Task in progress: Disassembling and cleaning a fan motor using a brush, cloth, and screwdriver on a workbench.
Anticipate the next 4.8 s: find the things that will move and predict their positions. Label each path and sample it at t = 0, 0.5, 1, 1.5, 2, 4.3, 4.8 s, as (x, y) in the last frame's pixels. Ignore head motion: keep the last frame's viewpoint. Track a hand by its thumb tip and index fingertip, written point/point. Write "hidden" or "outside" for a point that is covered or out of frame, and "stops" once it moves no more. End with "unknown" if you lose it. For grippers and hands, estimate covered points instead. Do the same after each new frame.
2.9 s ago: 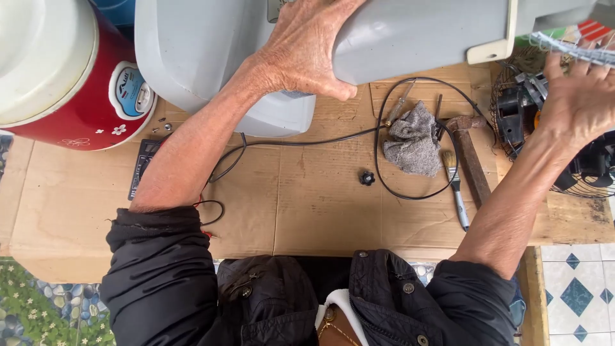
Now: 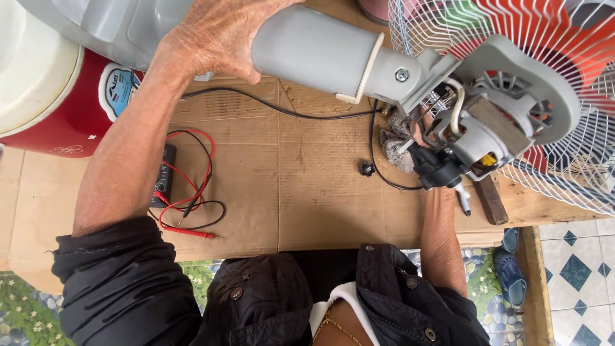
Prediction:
grey electric fan with orange blades: (341, 56) (345, 52) (348, 52) (355, 51) (358, 54) (356, 38) (356, 32)
right hand: (453, 133)/(450, 109) (445, 131)/(440, 114) (436, 136)/(432, 123) (444, 137)/(425, 132) (454, 155)/(430, 141) (576, 70)/(490, 55) (572, 53)/(486, 45)

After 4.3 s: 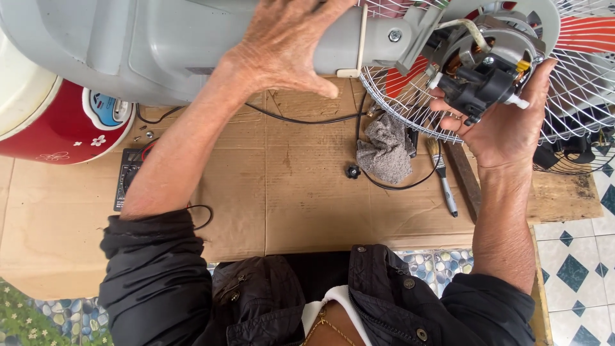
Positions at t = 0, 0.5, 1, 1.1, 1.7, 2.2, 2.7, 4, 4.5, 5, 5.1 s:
grey electric fan with orange blades: (338, 40) (337, 35) (336, 39) (336, 43) (336, 43) (336, 43) (337, 44) (338, 59) (335, 61) (334, 59) (332, 57)
grey cleaning cloth: (384, 150) (384, 150) (384, 150) (384, 150) (379, 148) (461, 165) (558, 120) (507, 29) (487, 22) (540, 42) (567, 55)
right hand: (549, 67)/(470, 55) (543, 50)/(465, 45) (535, 59)/(463, 54) (532, 71)/(459, 63) (366, 173)/(380, 144) (484, 180)/(509, 167) (591, 151)/outside (525, 44)/outside (501, 16)/outside (566, 50)/(565, 10) (581, 63)/(582, 18)

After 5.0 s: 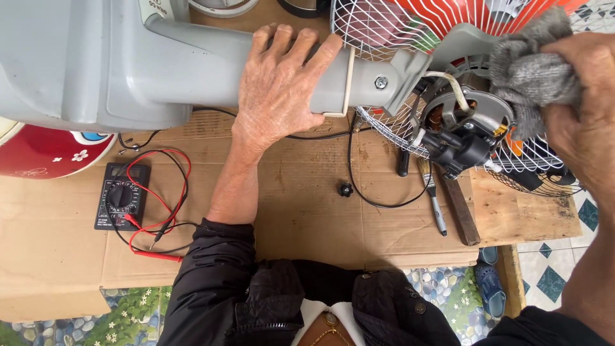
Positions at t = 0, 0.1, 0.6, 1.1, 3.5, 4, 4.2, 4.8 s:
grey cleaning cloth: (530, 75) (556, 90) (532, 63) (550, 92) hidden hidden (516, 43) (539, 104)
left hand: (310, 104)/(332, 38) (311, 104)/(333, 37) (315, 108)/(334, 40) (311, 104)/(340, 37) (360, 102)/(352, 35) (384, 108)/(351, 36) (379, 110)/(350, 38) (373, 110)/(351, 38)
right hand: (553, 82)/(553, 46) (567, 95)/(569, 55) (572, 90)/(567, 33) (535, 132)/(566, 101) unknown

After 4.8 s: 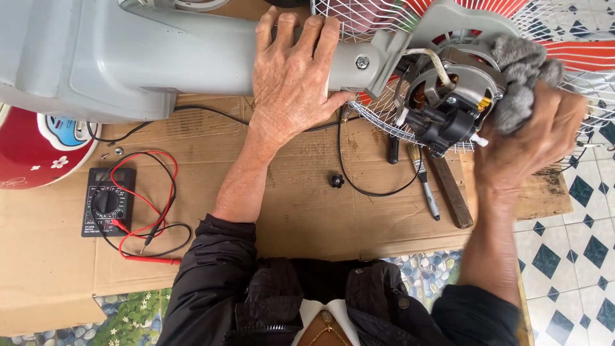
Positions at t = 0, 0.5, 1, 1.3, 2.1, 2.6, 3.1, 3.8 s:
grey electric fan with orange blades: (310, 62) (311, 64) (313, 63) (312, 62) (306, 66) (301, 65) stops
grey cleaning cloth: (522, 79) (355, 158) (368, 167) stops
left hand: (358, 97)/(330, 22) (351, 96)/(331, 24) (352, 96)/(333, 21) (351, 92)/(331, 22) (365, 120)/(369, 37) (419, 153)/(445, 61) (422, 164)/(457, 62) (428, 182)/(442, 59)
right hand: (514, 84)/(528, 95) (356, 172)/(365, 149) (428, 141)/(501, 99) (410, 127)/(473, 80) (421, 139)/(474, 98) (404, 142)/(475, 95) (413, 125)/(485, 91) (424, 194)/(430, 187)

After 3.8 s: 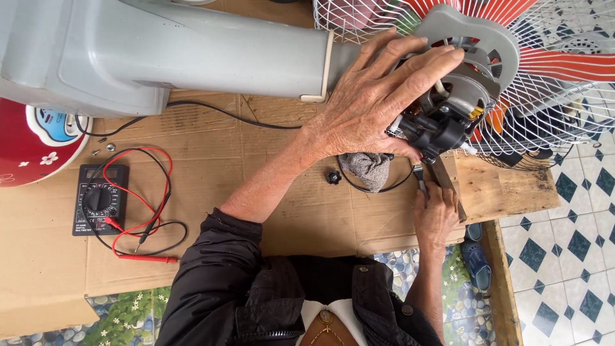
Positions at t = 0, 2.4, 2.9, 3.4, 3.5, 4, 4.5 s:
paintbrush with grey handle: (420, 176) (515, 61) (546, 24) (545, 101) (544, 122) (466, 164) (580, 116)
left hand: (431, 182)/(450, 60) (435, 167)/(436, 67) (438, 162)/(440, 66) stops
right hand: (422, 193)/(428, 186) (582, 79)/(577, 58) (607, 71)/(596, 38) unknown

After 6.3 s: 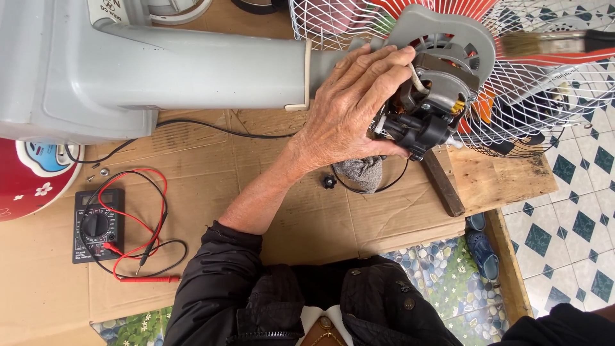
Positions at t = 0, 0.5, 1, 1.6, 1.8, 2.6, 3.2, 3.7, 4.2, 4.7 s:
paintbrush with grey handle: hidden hidden (524, 47) (529, 87) (500, 113) (429, 162) (484, 84) (519, 63) (509, 113) (436, 155)

